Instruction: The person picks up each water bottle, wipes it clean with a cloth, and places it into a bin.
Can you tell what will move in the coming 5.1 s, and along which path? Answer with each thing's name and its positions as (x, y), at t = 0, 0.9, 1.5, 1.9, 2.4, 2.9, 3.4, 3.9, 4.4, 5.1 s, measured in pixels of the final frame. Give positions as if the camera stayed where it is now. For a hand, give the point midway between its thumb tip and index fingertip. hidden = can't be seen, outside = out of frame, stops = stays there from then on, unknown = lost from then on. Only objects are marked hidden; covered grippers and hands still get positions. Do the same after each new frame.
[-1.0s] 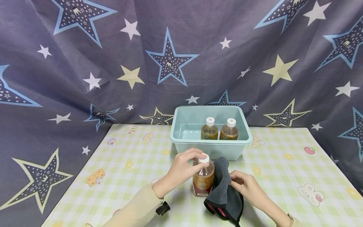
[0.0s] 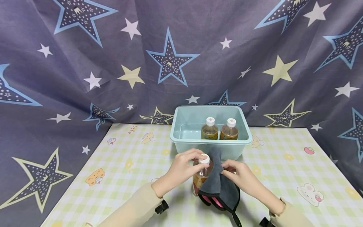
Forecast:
dark gray cloth with pink underside: (219, 186) (220, 194) (220, 195) (219, 188) (218, 188) (220, 195) (221, 197) (219, 193) (218, 188) (220, 195)
right hand: (215, 170) (216, 179) (215, 178) (215, 172) (216, 174) (215, 179) (215, 181) (215, 177) (215, 173) (214, 179)

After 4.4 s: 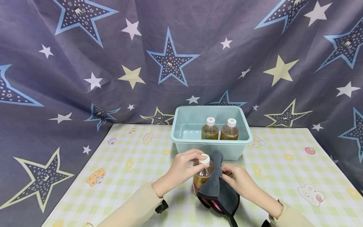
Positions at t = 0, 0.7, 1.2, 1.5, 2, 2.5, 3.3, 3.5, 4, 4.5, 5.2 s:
dark gray cloth with pink underside: (218, 189) (220, 195) (220, 197) (221, 197) (221, 195) (223, 195) (223, 195) (223, 195) (222, 191) (220, 187) (218, 190)
right hand: (215, 173) (215, 179) (215, 181) (215, 181) (218, 181) (220, 180) (220, 180) (220, 180) (220, 178) (217, 171) (215, 176)

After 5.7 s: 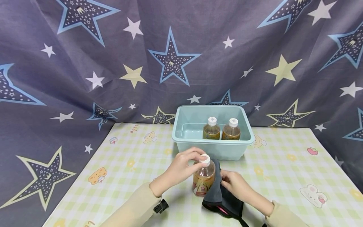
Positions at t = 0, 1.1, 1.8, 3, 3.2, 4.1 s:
dark gray cloth with pink underside: (221, 196) (219, 188) (220, 196) (220, 188) (219, 190) (221, 196)

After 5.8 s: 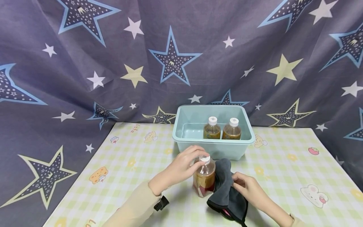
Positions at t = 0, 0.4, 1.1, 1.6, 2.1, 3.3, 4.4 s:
dark gray cloth with pink underside: (227, 195) (227, 195) (223, 189) (221, 186) (220, 189) (220, 190) (221, 196)
right hand: (226, 182) (225, 183) (221, 175) (218, 172) (217, 175) (216, 176) (216, 182)

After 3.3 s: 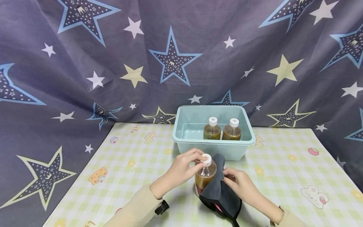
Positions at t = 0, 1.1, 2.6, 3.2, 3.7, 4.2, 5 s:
dark gray cloth with pink underside: (221, 191) (221, 197) (220, 191) (222, 198) (222, 199) (225, 196) (226, 197)
right hand: (217, 177) (216, 183) (217, 177) (215, 184) (216, 183) (222, 184) (223, 184)

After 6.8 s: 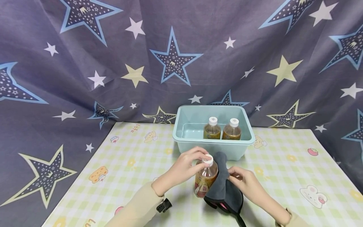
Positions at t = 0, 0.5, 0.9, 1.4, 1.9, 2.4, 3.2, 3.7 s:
dark gray cloth with pink underside: (224, 189) (222, 189) (223, 195) (223, 198) (222, 196) (221, 188) (224, 194) (224, 196)
right hand: (221, 175) (218, 175) (218, 181) (216, 184) (218, 182) (218, 175) (218, 179) (217, 180)

